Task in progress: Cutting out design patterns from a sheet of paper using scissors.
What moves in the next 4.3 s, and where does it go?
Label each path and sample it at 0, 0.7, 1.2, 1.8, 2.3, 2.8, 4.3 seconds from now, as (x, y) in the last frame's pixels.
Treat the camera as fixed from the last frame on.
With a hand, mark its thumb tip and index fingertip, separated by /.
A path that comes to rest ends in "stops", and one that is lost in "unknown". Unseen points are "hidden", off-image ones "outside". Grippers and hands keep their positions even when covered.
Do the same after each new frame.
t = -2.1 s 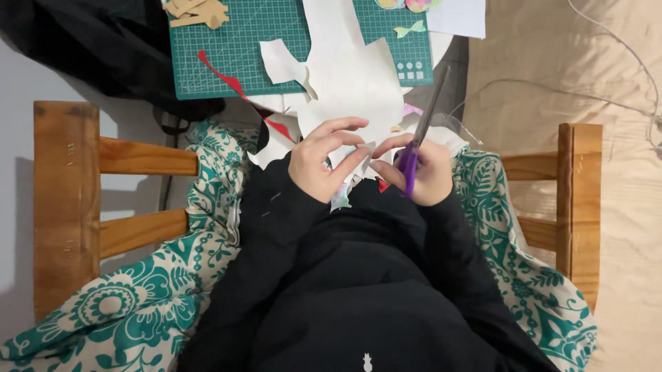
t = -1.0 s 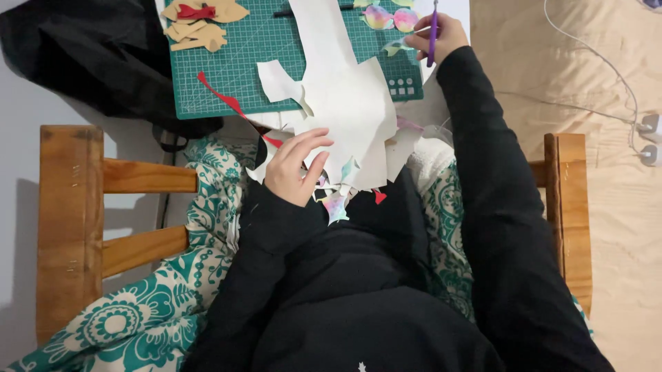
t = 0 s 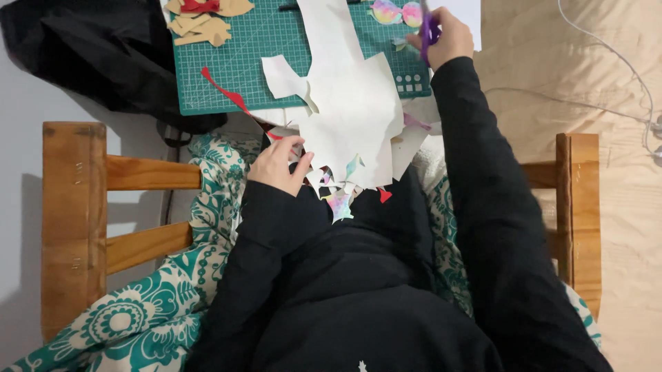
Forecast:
purple-handled scissors: (426, 16) (400, 137) (432, 135) (430, 162) (411, 177) (406, 189) (422, 142)
white sheet with traced patterns: (353, 120) (341, 132) (340, 141) (335, 149) (333, 150) (323, 152) (306, 159)
pale blue-green paper scrap: (354, 165) (354, 165) (355, 171) (348, 168) (347, 173) (321, 204) hidden
left hand: (310, 154)/(302, 141) (313, 149)/(304, 151) (313, 148)/(310, 140) (327, 149)/(324, 127) (326, 153)/(326, 129) (317, 151)/(311, 120) (345, 212)/(342, 159)
right hand: (406, 35)/(427, 25) (379, 154)/(395, 149) (395, 151)/(413, 147) (389, 183)/(393, 173) (370, 193)/(376, 185) (371, 211)/(384, 209) (379, 164)/(391, 159)

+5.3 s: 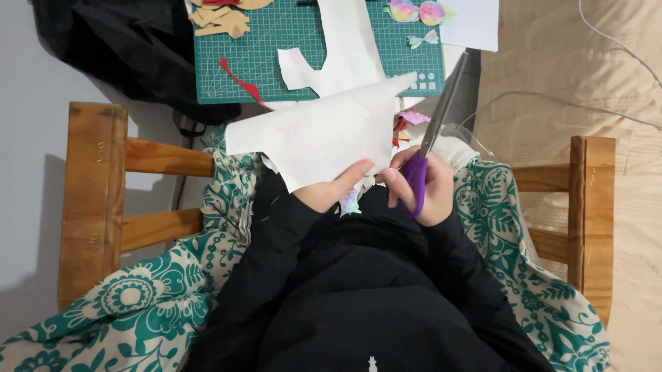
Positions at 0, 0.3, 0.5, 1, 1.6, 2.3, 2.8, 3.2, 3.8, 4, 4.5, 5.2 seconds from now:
purple-handled scissors: (423, 152) (387, 185) (375, 191) (380, 180) (380, 178) (381, 179) (386, 175) stops
white sheet with traced patterns: (323, 129) (305, 122) (307, 121) (312, 123) (314, 123) (314, 123) (316, 132) stops
left hand: (366, 167)/(344, 123) (360, 154)/(327, 117) (360, 158)/(325, 113) (366, 164)/(348, 138) (364, 158)/(350, 130) (372, 160)/(341, 124) (374, 159)/(366, 172) (376, 158)/(368, 186) (380, 159)/(365, 191) (379, 158)/(367, 197) (376, 163)/(372, 164) (368, 161)/(349, 130)
right hand: (386, 171)/(391, 169) (368, 232)/(365, 207) (358, 238)/(361, 214) (359, 229)/(365, 205) (358, 225)/(368, 207) (359, 224)/(370, 210) (362, 222)/(363, 219) (363, 220)/(364, 212) (364, 218)/(364, 216) (363, 217)/(367, 217) (369, 220)/(369, 215) (367, 221)/(375, 217)

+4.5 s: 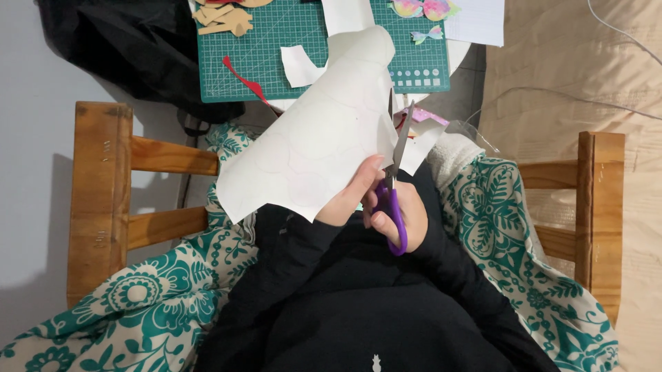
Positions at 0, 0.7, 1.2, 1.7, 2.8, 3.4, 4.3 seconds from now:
left hand: (378, 161)/(375, 162) (370, 159)/(351, 128) (371, 165)/(352, 135) (369, 175)/(349, 138) (359, 184)/(349, 150) (361, 182)/(334, 137) (356, 192)/(344, 150)
right hand: (371, 218)/(372, 213) (369, 220)/(377, 216) (371, 217)/(377, 210) (374, 225)/(380, 216) (380, 224)/(385, 215) (379, 231)/(393, 221) (384, 233)/(395, 220)

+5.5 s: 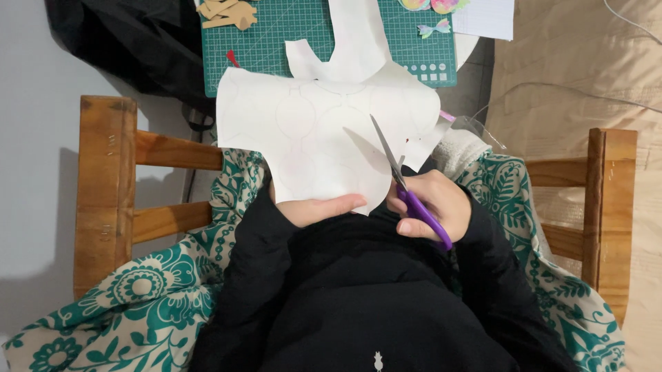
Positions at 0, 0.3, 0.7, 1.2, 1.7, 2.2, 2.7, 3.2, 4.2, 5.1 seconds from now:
purple-handled scissors: (399, 181) (399, 180) (400, 180) (405, 176) (405, 175) (406, 177) (406, 175) (408, 173) (418, 169) (418, 167)
white sheet with traced patterns: (329, 124) (328, 124) (330, 128) (330, 111) (325, 104) (328, 108) (330, 108) (336, 112) (351, 125) (353, 127)
left hand: (361, 198)/(340, 155) (359, 200)/(333, 148) (345, 237)/(351, 181) (337, 149)/(296, 94) (341, 154)/(297, 103) (344, 158)/(312, 115) (345, 157)/(318, 118) (350, 161)/(331, 128) (374, 170)/(359, 141) (377, 171)/(357, 140)
right hand: (393, 231)/(405, 215) (391, 230)/(407, 216) (393, 230)/(410, 218) (391, 223)/(410, 216) (373, 213)/(388, 227) (380, 208)/(393, 212) (376, 210)/(393, 215) (381, 211)/(396, 201) (419, 229)/(426, 220) (429, 239)/(431, 229)

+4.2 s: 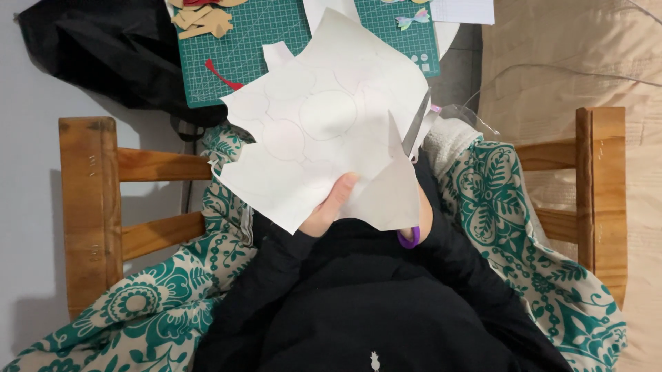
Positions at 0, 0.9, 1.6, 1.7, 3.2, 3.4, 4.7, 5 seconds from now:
purple-handled scissors: (407, 165) (407, 163) (408, 166) (408, 167) (397, 177) stops
white sheet with traced patterns: (329, 129) (330, 132) (331, 133) (332, 134) (324, 130) (320, 128) (335, 112) (332, 112)
left hand: (356, 173)/(339, 145) (358, 175)/(336, 144) (353, 186)/(335, 157) (355, 183)/(336, 155) (333, 191)/(325, 171) (328, 194)/(308, 150) (333, 180)/(312, 142) (330, 179)/(308, 141)
right hand: (411, 227)/(418, 216) (422, 235)/(424, 225) (390, 218)/(394, 206) (390, 218)/(393, 207) (377, 217)/(382, 205) (374, 216)/(382, 204) (375, 207)/(385, 203) (370, 208)/(388, 210)

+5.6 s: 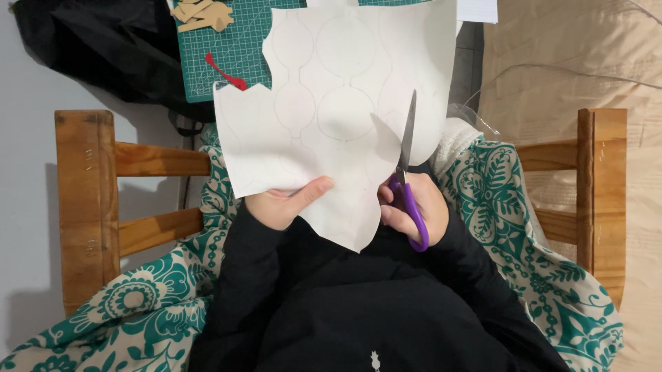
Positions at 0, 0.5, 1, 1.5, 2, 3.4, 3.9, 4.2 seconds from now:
purple-handled scissors: (400, 174) (402, 174) (399, 174) (399, 176) (399, 178) (411, 166) stops
white sheet with traced patterns: (337, 114) (335, 114) (338, 122) (334, 123) (339, 130) (357, 128) stops
left hand: (326, 180)/(311, 146) (322, 177)/(303, 141) (320, 182)/(307, 146) (314, 180)/(307, 149) (316, 185)/(314, 159) (337, 187)/(332, 155) (344, 194)/(340, 162) (342, 190)/(337, 161)
right hand: (376, 209)/(390, 204) (375, 208)/(395, 209) (378, 210)/(394, 206) (379, 210)/(399, 211) (383, 214)/(400, 209) (388, 206)/(392, 207) (389, 209)/(370, 192) (384, 199)/(387, 205)

